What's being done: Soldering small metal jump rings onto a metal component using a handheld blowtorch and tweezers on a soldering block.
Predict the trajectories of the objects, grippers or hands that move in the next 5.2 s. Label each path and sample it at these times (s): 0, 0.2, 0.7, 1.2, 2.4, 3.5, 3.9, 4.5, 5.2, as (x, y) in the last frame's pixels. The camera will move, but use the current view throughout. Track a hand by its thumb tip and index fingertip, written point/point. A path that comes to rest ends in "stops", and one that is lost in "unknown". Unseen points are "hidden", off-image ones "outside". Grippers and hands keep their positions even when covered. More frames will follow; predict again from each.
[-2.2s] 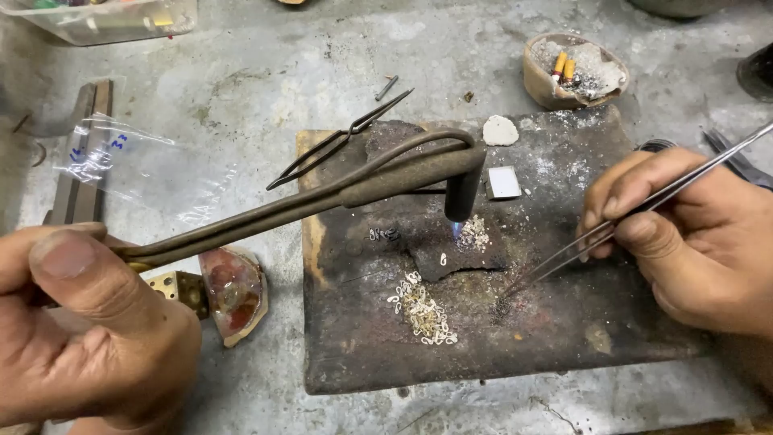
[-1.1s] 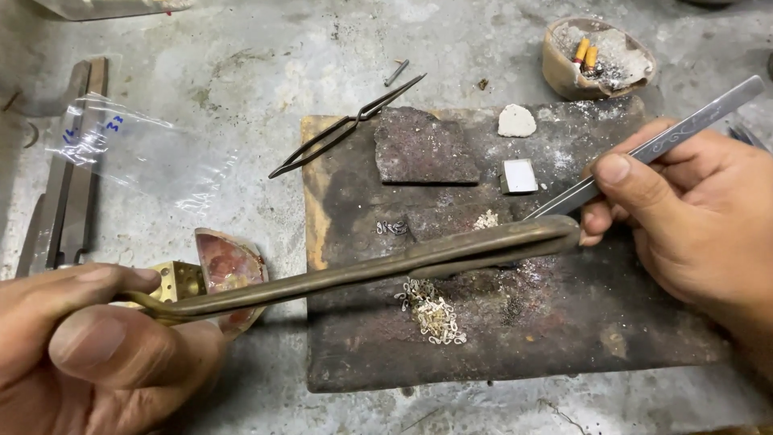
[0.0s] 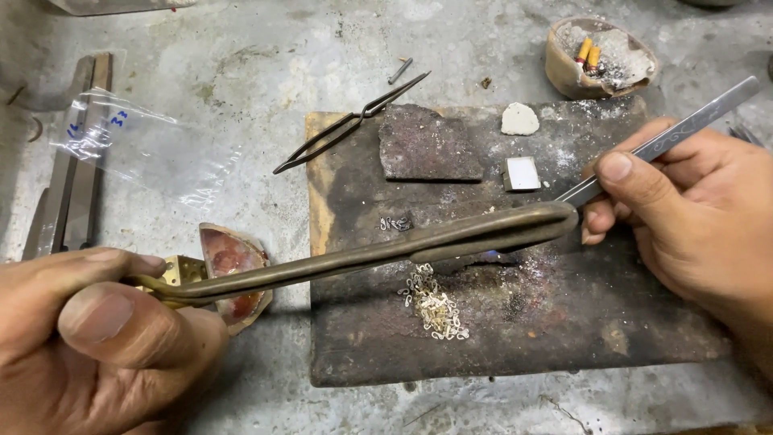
brass blowtorch: (338, 262) (343, 266) (327, 257) (329, 254) (351, 271) (343, 258) (281, 241) (307, 257) (311, 269)
long silver tweezers: (634, 157) (658, 150) (699, 125) (693, 130) (648, 163) (640, 163) (609, 143) (599, 163) (579, 163)
left hand: (120, 277)/(108, 257) (84, 289)/(95, 266) (56, 283)/(101, 265) (63, 271)/(101, 257) (114, 290)/(126, 265) (88, 276)/(102, 261) (69, 258)/(101, 299) (102, 264)/(123, 273) (31, 283)/(65, 281)
right hand: (603, 159)/(601, 176) (655, 125)/(644, 149) (658, 106)/(651, 138) (667, 104)/(661, 134) (614, 156)/(616, 185) (615, 156)/(614, 178) (596, 131)/(600, 158) (584, 154)/(584, 171) (572, 159)/(564, 172)

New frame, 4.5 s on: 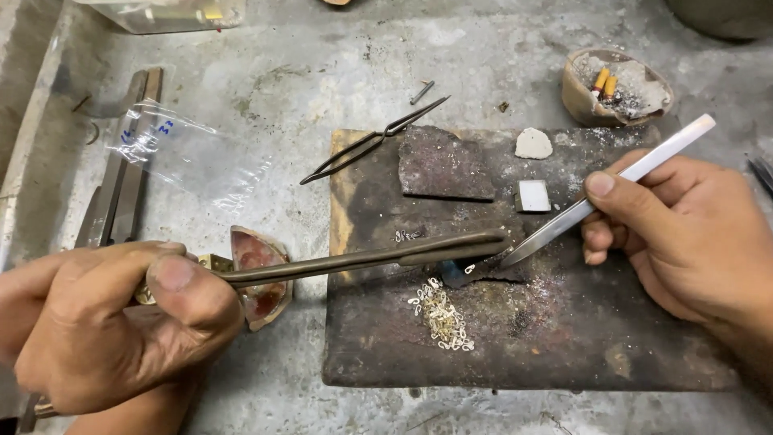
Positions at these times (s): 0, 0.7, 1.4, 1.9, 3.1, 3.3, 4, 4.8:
long silver tweezers: (608, 191) (589, 189) stops
left hand: (151, 261)/(167, 270) (94, 274)/(118, 273) (84, 285)/(127, 277) (84, 290)/(114, 276) (60, 293)/(104, 268) (60, 294)/(100, 280) (84, 293)/(114, 267) (78, 294)/(107, 269)
right hand: (593, 181)/(593, 197) (582, 185)/(574, 197) (579, 186)/(572, 199) (579, 185)/(572, 197) (577, 185)/(568, 196) stops

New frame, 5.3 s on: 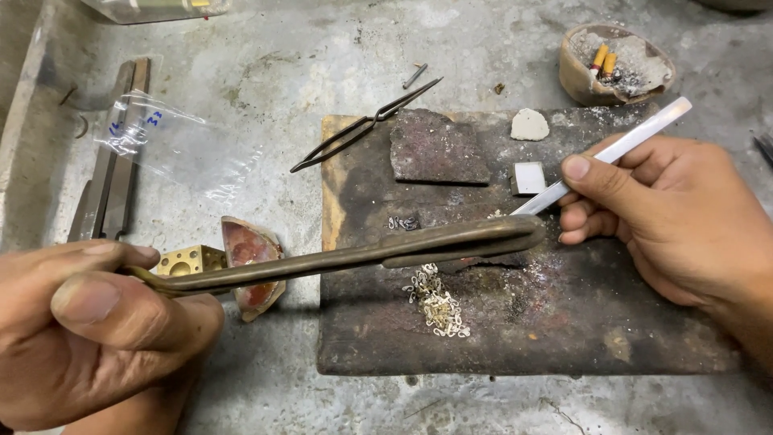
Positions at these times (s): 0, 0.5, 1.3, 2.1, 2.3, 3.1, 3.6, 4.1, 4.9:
brass blowtorch: (326, 260) (321, 245) (325, 256) (329, 261) (315, 238) (295, 199) (230, 160) (125, 135) (39, 154)
long silver tweezers: (582, 172) (583, 172) (583, 171) (582, 172) (582, 173) (581, 174) (578, 172) (540, 170) (568, 270)
small silver jump ring link: (465, 256) (465, 256) (465, 256) (465, 256) (465, 256) (465, 256) (470, 243) (378, 244) hidden
left hand: (78, 271)/(116, 269) (63, 259)/(104, 256) (79, 264)/(117, 267) (77, 274)/(100, 261) (50, 255)/(110, 261) (19, 234)/(109, 245) outside/(15, 218) outside outside
right hand: (571, 166)/(561, 182) (571, 165)/(562, 181) (569, 166)/(561, 181) (570, 167)/(563, 182) (569, 168)/(562, 181) (569, 167)/(561, 183) (577, 159)/(569, 179) (488, 195)/(491, 192) (474, 299)/(480, 256)

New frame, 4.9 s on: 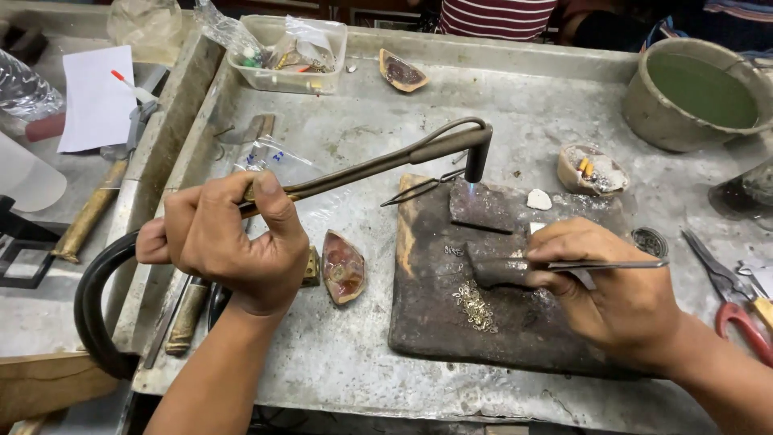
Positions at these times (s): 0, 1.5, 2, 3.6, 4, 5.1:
brass blowtorch: (350, 175) (381, 188) (386, 212) (399, 232) (441, 260) (438, 266)
long silver tweezers: (586, 265) (590, 297) (625, 253) (642, 265) (640, 244) (639, 243)
left hand: (258, 175)/(267, 187) (284, 182)/(285, 194) (282, 205)/(292, 227) (311, 234)/(294, 262) (348, 235)/(337, 239) (335, 243)/(328, 239)
right hand: (535, 279)/(539, 257) (549, 302)/(552, 281) (607, 258)/(606, 250) (624, 278)/(622, 270) (608, 258)/(610, 248) (611, 257)/(613, 246)

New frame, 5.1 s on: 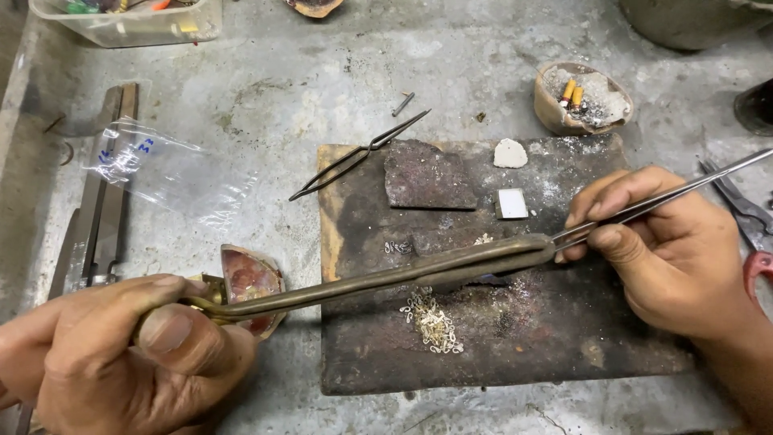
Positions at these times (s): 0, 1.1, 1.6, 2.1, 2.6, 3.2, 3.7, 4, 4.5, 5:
brass blowtorch: (356, 284) (346, 287) (316, 278) (319, 275) (340, 285) (364, 286) (363, 285) (364, 285) (367, 297) (316, 272)
long silver tweezers: (640, 209) (649, 188) (650, 174) (651, 178) (652, 185) (637, 202) (633, 202) (633, 202) (641, 200) (584, 208)
left hand: (174, 293)/(169, 284) (144, 290)/(158, 294) (58, 318)/(121, 298) (64, 304)/(127, 295) (106, 314)/(133, 291) (181, 288)/(185, 295) (174, 292)/(183, 296) (172, 299)/(179, 293) (161, 316)/(179, 295) (83, 300)/(117, 286)
right hand: (600, 234)/(603, 215) (614, 199)/(613, 193) (622, 166)/(634, 174) (615, 171)/(628, 175) (634, 173)/(635, 185) (603, 207)/(603, 205) (603, 204)/(605, 207) (604, 204)/(606, 206) (602, 206)/(601, 209) (577, 202)/(573, 218)

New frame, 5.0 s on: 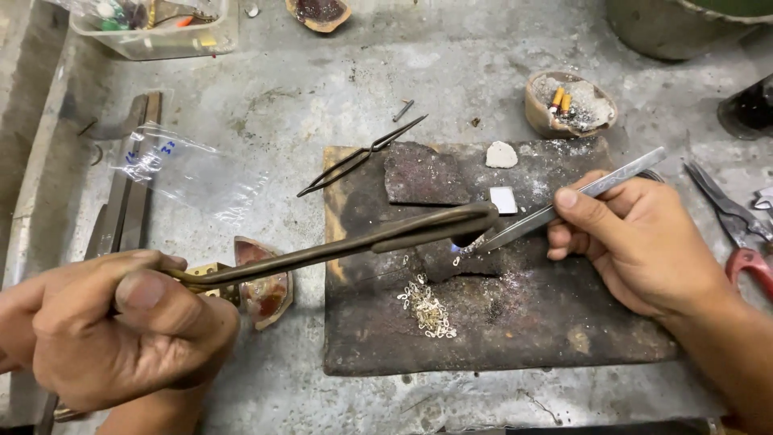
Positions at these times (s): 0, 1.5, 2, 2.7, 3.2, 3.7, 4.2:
brass blowtorch: (320, 254) (337, 263) (333, 261) (340, 264) stops
left hand: (124, 266)/(148, 259) (145, 269)/(171, 268) (144, 261)/(180, 270) (151, 267)/(182, 282) (155, 276)/(165, 275) (155, 271)/(183, 292) (160, 281)/(165, 287)

